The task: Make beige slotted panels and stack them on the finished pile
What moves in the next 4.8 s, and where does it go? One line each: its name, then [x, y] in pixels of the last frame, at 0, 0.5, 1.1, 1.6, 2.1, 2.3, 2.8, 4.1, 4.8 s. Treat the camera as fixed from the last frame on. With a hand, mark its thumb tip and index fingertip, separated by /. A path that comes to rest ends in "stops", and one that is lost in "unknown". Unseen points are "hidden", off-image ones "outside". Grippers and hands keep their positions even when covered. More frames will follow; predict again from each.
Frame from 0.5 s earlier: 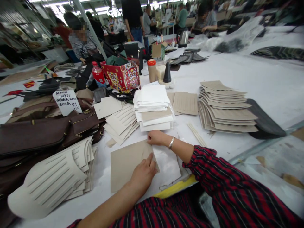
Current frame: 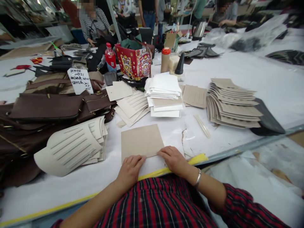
beige ribbed panel: [142, 142] [140, 142] [136, 145] [136, 145] [136, 144] [137, 145] [137, 145] [135, 149] [136, 151]
flat cream creasing stick: [202, 126] [202, 126] [202, 126] [202, 126] [202, 126] [202, 126] [202, 126] [202, 126] [196, 121]
left hand: [137, 166]/[144, 158] [120, 171]/[129, 162] [137, 158]/[130, 155] [133, 150]/[133, 146] [137, 145]/[138, 139] [134, 142]/[129, 141] [135, 140]/[135, 133] [133, 172]/[130, 157] [149, 157]/[148, 142]
right hand: [165, 157]/[159, 154] [162, 161]/[154, 155] [146, 157]/[148, 153] [145, 149]/[144, 145] [143, 143]/[140, 138] [143, 141]/[147, 138] [141, 138]/[139, 133] [145, 148]/[146, 135] [185, 143]/[181, 137]

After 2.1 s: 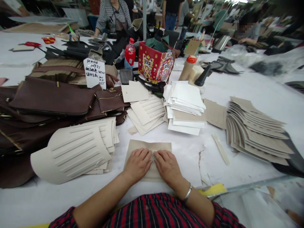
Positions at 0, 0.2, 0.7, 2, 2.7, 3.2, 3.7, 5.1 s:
beige ribbed panel: [150, 160] [150, 161] [150, 161] [148, 166] [148, 167] [151, 164] [150, 165] [144, 166]
flat cream creasing stick: [221, 149] [221, 149] [221, 149] [221, 149] [214, 142] [207, 145] [184, 172] hidden
left hand: [151, 162]/[153, 154] [147, 158]/[141, 153] [148, 155]/[149, 146] [144, 196]/[142, 176] [162, 177]/[163, 159] [168, 164]/[169, 151] [166, 161]/[169, 151] [149, 197]/[156, 180]
right hand: [158, 161]/[155, 154] [158, 158]/[162, 155] [155, 153]/[153, 147] [159, 166]/[162, 152] [208, 171]/[202, 162] [212, 146]/[202, 147] [179, 178]/[180, 182] unknown

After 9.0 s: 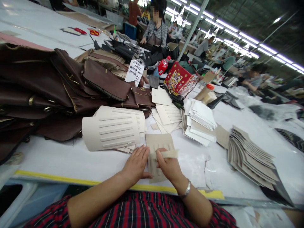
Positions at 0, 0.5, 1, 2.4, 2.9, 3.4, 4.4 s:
beige ribbed panel: [161, 157] [167, 162] [173, 161] [274, 149] [277, 145] [279, 141] [279, 141]
flat cream creasing stick: [168, 163] [174, 179] [167, 142] [195, 158] stops
cream slotted panel: [112, 130] [112, 130] [112, 130] hidden [112, 131] [111, 130] [167, 148]
left hand: [151, 176]/[150, 151] [149, 181]/[152, 181] [166, 183]/[174, 169] unknown

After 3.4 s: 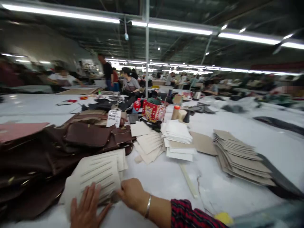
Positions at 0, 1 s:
cream slotted panel: [93, 181] [156, 179]
left hand: [107, 199]/[102, 186] [157, 201]/[162, 197]
right hand: [119, 191]/[124, 193] [169, 203]/[169, 200]

